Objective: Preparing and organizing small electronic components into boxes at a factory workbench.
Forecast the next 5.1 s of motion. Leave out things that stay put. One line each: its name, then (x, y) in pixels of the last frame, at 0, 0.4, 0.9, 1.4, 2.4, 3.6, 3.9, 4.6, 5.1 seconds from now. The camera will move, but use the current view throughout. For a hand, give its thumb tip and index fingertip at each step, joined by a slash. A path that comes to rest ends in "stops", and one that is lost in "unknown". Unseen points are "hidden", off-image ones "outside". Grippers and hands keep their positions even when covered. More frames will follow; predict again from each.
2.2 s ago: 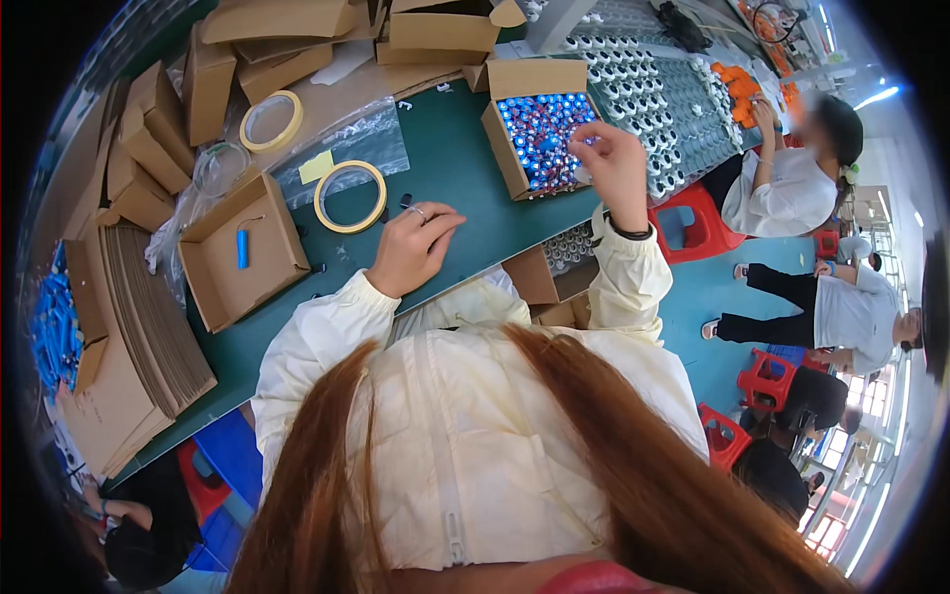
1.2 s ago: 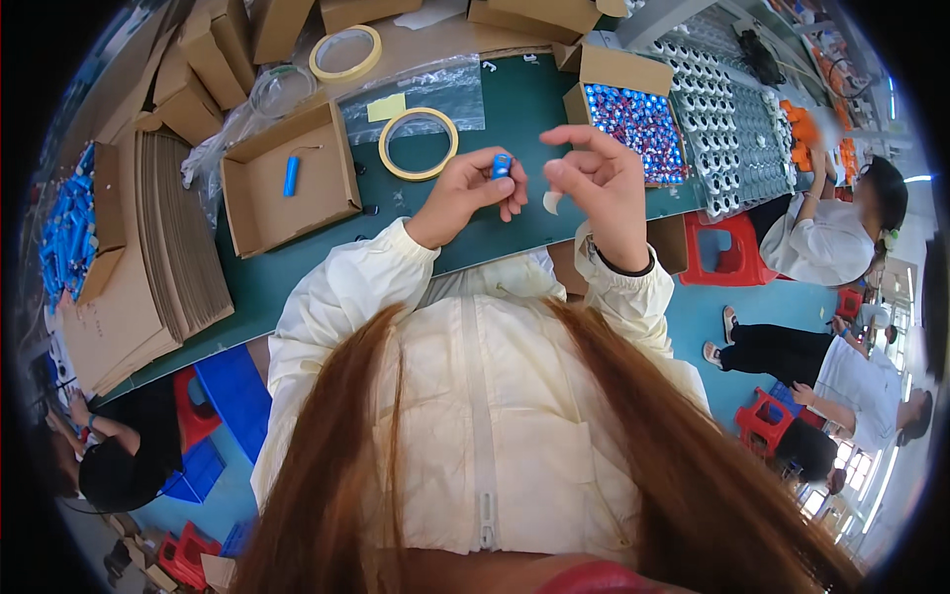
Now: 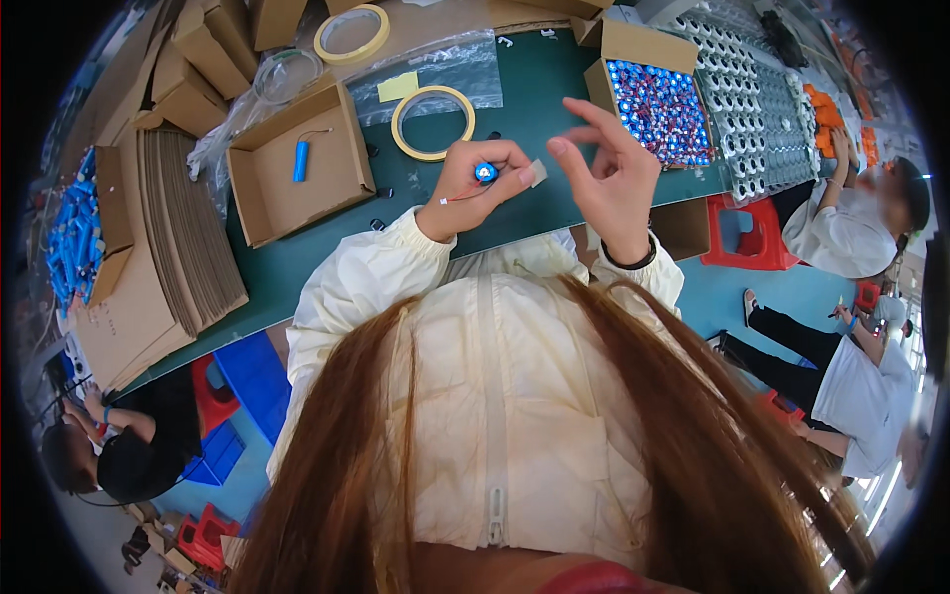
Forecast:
blue battery with wire lead: (485, 172) (489, 175) (483, 165) (467, 148) (518, 202) (519, 198) (520, 199) (526, 203) (518, 202)
short piece of masking tape: (536, 172) (535, 181) (534, 186) (516, 157) hidden hidden hidden hidden (562, 142)
left hand: (529, 176)/(526, 181) (534, 181)/(525, 186) (529, 183)/(524, 193) (517, 159)/(520, 166) (544, 212)/(558, 199) (552, 213)/(570, 179) (548, 209)/(571, 160) (533, 208)/(559, 151) (537, 213)/(562, 146)
right hand: (561, 143)/(571, 108) (542, 174)/(546, 166) (546, 178)/(550, 177) (581, 169)/(584, 167) (549, 196)/(539, 191) (538, 199)/(531, 193) (537, 200)/(530, 190) (539, 199)/(540, 170) (538, 201)/(528, 190)

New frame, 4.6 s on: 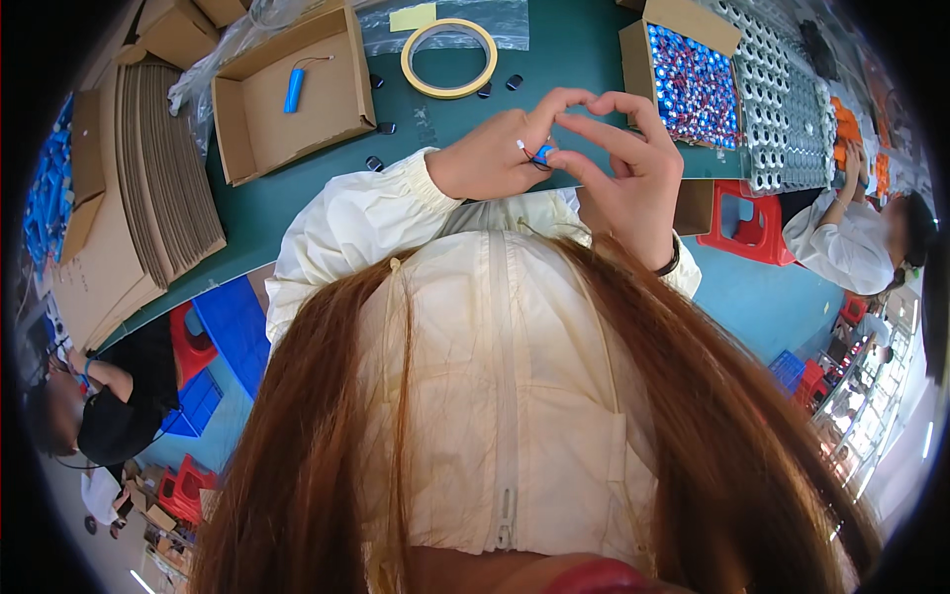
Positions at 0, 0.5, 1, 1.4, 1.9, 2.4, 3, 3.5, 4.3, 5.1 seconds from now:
short piece of masking tape: hidden (592, 95) (588, 91) (584, 81) (583, 83) (585, 86) (574, 74) (573, 77) (561, 78) (558, 72)
left hand: (549, 160)/(587, 104) (554, 166)/(592, 100) (557, 160)/(594, 94) (557, 159)/(585, 81) (565, 167)/(588, 84) (563, 164)/(599, 88) (553, 148)/(570, 73) (543, 146)/(567, 74) (539, 145)/(558, 75) (543, 151)/(559, 70)
right hand: (560, 152)/(568, 120) (558, 154)/(552, 140) (557, 153)/(543, 136) (560, 152)/(547, 126) (540, 155)/(534, 136) (549, 156)/(538, 144) (544, 146)/(536, 136) (544, 148)/(536, 136) (526, 141)/(531, 139) (532, 151)/(519, 131)

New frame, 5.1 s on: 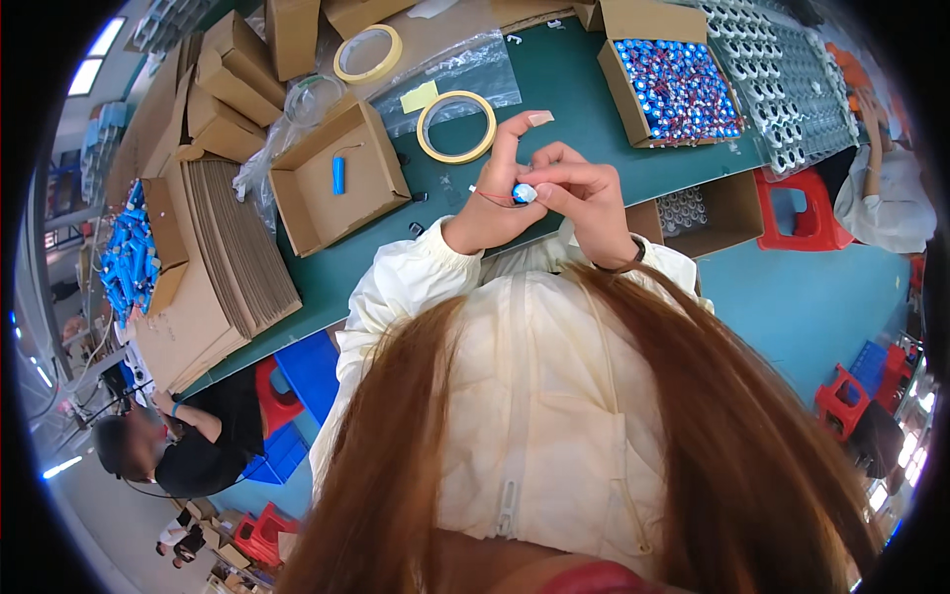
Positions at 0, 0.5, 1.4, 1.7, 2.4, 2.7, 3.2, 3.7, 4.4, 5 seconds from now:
blue battery with wire lead: (522, 193) (525, 197) (519, 216) (512, 219) (430, 201) (397, 196) (350, 189) stops
short piece of masking tape: (540, 117) (552, 123) (546, 137) (533, 140) (398, 132) (340, 136) (565, 150) (626, 153) hidden hidden
long strip of masking tape: hidden hidden hidden hidden hidden hidden hidden hidden (784, 88) (709, 55)
left hand: (549, 191)/(539, 115) (551, 209)/(557, 125) (557, 234)/(549, 138) (552, 234)/(534, 140) (354, 178)/(290, 143) (360, 185)/(341, 132) (556, 216)/(566, 148) (564, 203)/(557, 125) (549, 172)/(556, 144) (551, 184)/(558, 155)
right hand: (537, 193)/(521, 179) (534, 200)/(525, 182) (536, 219)/(527, 201) (526, 221)/(519, 197) (557, 183)/(553, 157) (576, 170)/(570, 147) (582, 158)/(585, 140) (634, 176)/(646, 158) (686, 112)/(686, 79) (679, 101)/(683, 51)

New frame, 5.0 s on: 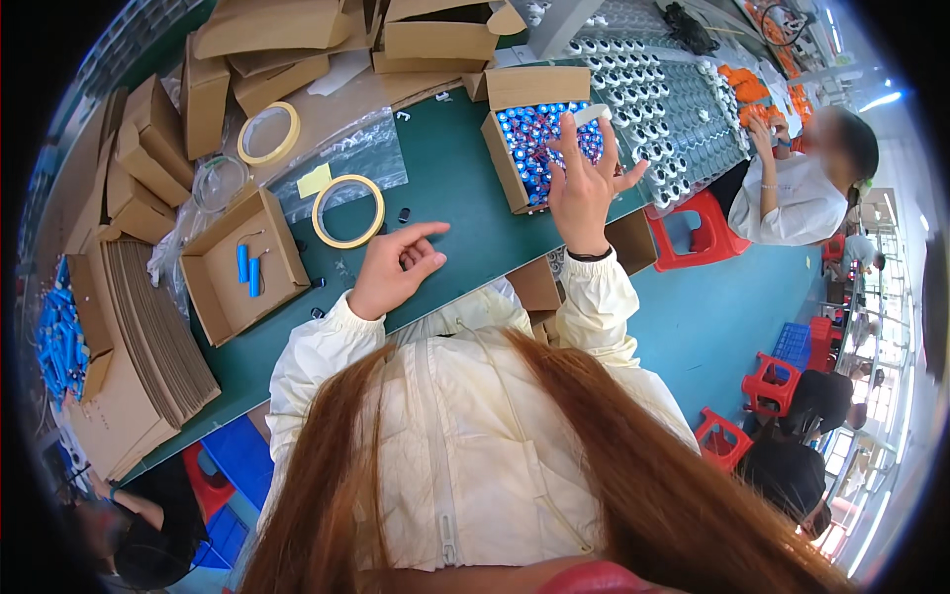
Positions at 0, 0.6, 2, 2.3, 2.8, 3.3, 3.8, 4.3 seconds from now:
blue battery with wire lead: hidden hidden hidden hidden (519, 132) (509, 164) (454, 227) (442, 259)
short piece of masking tape: hidden hidden (525, 87) (563, 80) (626, 73) (644, 81) (537, 116) (468, 260)
long strip of masking tape: (589, 114) (558, 127) (540, 100) (541, 103) (544, 110) (547, 118) (470, 171) (421, 171)
left hand: (439, 259)/(444, 230) (439, 262)/(446, 232) (437, 259)/(443, 228) (436, 259)/(442, 228) (436, 258)/(444, 228) (440, 229)/(449, 204) (457, 250)/(475, 224) (441, 271)/(456, 245)
right hand: (559, 161)/(563, 115) (554, 154)/(581, 111) (525, 144)/(529, 94) (538, 130)/(587, 87) (558, 119)/(622, 77) (548, 146)/(632, 90) (500, 220)/(529, 140) (482, 262)/(481, 249)

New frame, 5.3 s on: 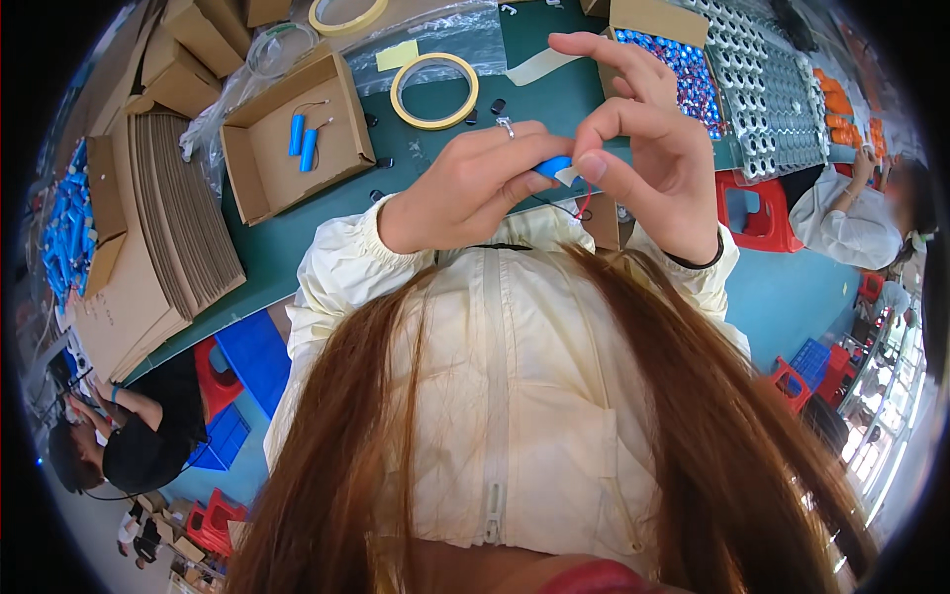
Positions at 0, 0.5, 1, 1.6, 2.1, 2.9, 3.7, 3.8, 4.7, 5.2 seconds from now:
blue battery with wire lead: (554, 168) (560, 173) (565, 176) (549, 179) (541, 170) (515, 161) (495, 150) (491, 154) (305, 159) (287, 184)
long strip of masking tape: (540, 64) (557, 67) (567, 74) (556, 98) (575, 72) (560, 76) (499, 104) (474, 111) (495, 122) (539, 156)
left hand: (549, 182)/(568, 154) (554, 185)/(573, 161) (560, 189)/(582, 161) (536, 190)/(561, 160) (530, 182)/(551, 156) (512, 168)/(522, 140) (494, 160)/(496, 131) (488, 163)/(492, 134) (319, 147)/(312, 127) (536, 160)/(523, 147)
right hand: (580, 164)/(585, 164) (589, 168)/(594, 170) (594, 170)/(600, 169) (559, 168)/(562, 113) (572, 178)/(584, 156) (551, 162)/(541, 140) (520, 150)/(506, 132) (513, 153)/(496, 137) (588, 136)/(569, 81) (625, 174)/(574, 106)

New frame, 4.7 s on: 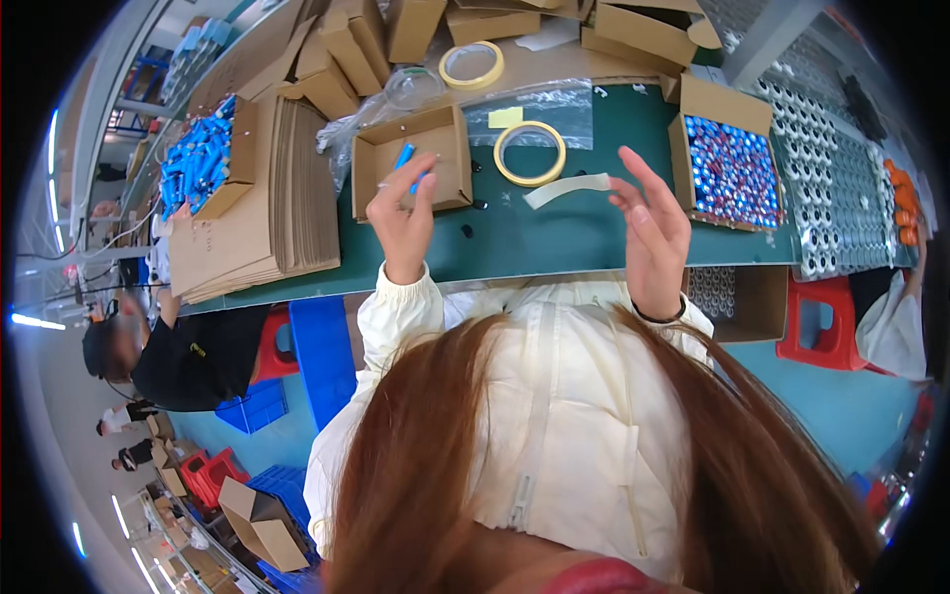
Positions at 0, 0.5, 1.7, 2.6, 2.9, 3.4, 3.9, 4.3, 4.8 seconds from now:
blue battery with wire lead: (417, 184) (397, 200) stops
long strip of masking tape: (566, 186) (595, 219) (586, 244) (538, 213) (569, 171) (584, 154) (582, 163) (587, 176) (599, 151)
left hand: (430, 177)/(428, 160) (593, 222)/(586, 212) (581, 239)/(579, 250) (550, 181)/(558, 196) (570, 181)/(576, 177) (584, 169)/(594, 145) (586, 177)/(594, 153) (595, 189)/(602, 164) (594, 192)/(587, 128)
right hand: (637, 206)/(630, 159) (659, 239)/(630, 180) (596, 239)/(600, 237) (655, 212)/(652, 206) (715, 205)/(705, 187) (712, 162)/(725, 119) (702, 143)/(707, 99) (717, 135)/(729, 109) (742, 122)/(767, 99)

